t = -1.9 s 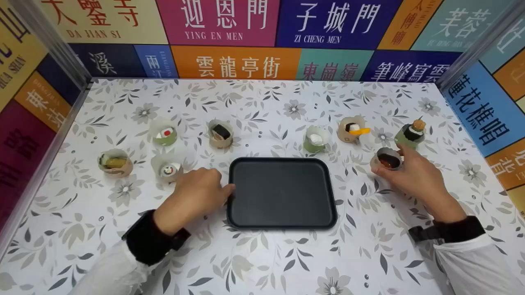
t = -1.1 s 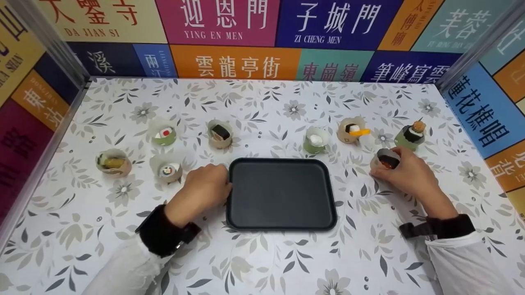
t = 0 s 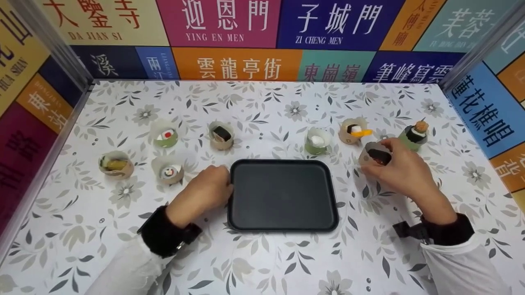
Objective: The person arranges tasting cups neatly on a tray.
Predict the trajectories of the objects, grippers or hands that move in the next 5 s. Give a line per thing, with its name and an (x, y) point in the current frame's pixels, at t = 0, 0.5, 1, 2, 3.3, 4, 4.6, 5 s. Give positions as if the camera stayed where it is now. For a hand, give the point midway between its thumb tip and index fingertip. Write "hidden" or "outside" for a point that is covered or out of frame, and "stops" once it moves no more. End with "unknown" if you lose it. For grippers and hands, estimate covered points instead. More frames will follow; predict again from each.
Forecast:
brown paper cup with red roe sushi: (376, 156) (356, 152) (333, 160) (319, 169) stops
right hand: (375, 151) (356, 148) (334, 154) (323, 165) (329, 150) (392, 131) (428, 121) (420, 125)

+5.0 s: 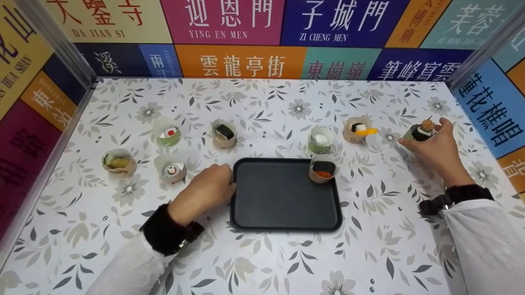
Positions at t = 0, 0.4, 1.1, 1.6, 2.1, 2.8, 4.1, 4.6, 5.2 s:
green paper cup with fried shrimp rice ball: (420, 134) (420, 134) (423, 132) (420, 129) (404, 122) (374, 123) (306, 146) (301, 156) (296, 163)
right hand: (426, 124) (420, 129) (422, 128) (419, 124) (404, 118) (375, 121) (307, 144) (303, 154) (300, 161)

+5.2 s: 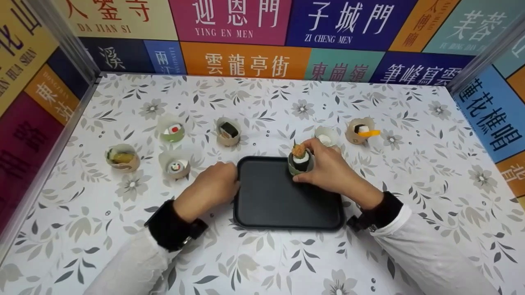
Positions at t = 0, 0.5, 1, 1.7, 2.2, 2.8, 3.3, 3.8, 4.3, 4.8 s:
right hand: (304, 160) (303, 161) (306, 158) (331, 137) (368, 123) (374, 119) (365, 121) (363, 122) (363, 126) (363, 127)

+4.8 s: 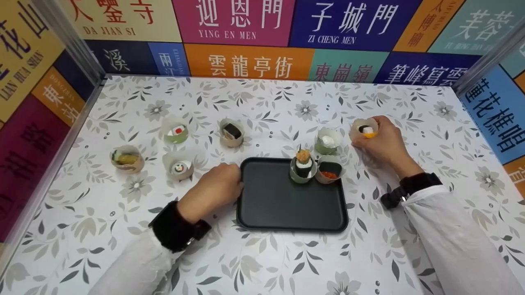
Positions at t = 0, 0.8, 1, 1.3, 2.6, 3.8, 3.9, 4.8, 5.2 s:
brown paper cup with yellow egg sushi: (364, 131) (375, 120) (371, 119) (360, 117) (286, 143) (278, 159) (278, 160) (277, 165) (277, 166)
right hand: (367, 128) (376, 117) (372, 117) (360, 116) (288, 143) (282, 158) (282, 159) (282, 162) (277, 160)

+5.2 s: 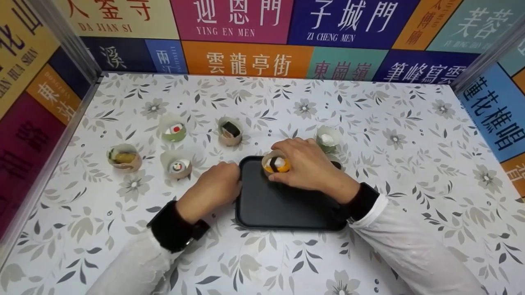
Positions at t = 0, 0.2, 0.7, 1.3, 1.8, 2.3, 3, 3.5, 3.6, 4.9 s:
green paper cup with white rice ball: (328, 140) (328, 140) (328, 140) (328, 140) (328, 140) (327, 138) (328, 137) (332, 121) (326, 119) (251, 147)
right hand: (276, 159) (276, 159) (302, 133) (339, 113) (331, 121) (327, 129) (328, 134) (330, 117) (324, 116) (252, 143)

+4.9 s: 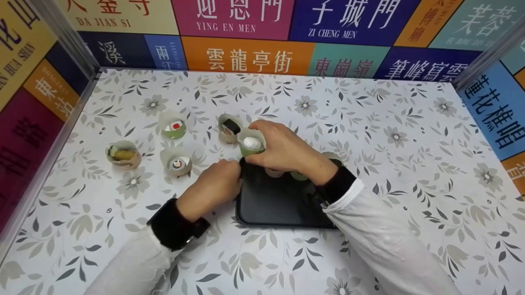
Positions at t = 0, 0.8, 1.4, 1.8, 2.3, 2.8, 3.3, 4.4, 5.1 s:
green paper cup with white rice ball: (252, 144) (249, 155) (248, 161) stops
right hand: (253, 140) (252, 155) (252, 160) (255, 162) (267, 141) (326, 120) (362, 154) (349, 188) (349, 187)

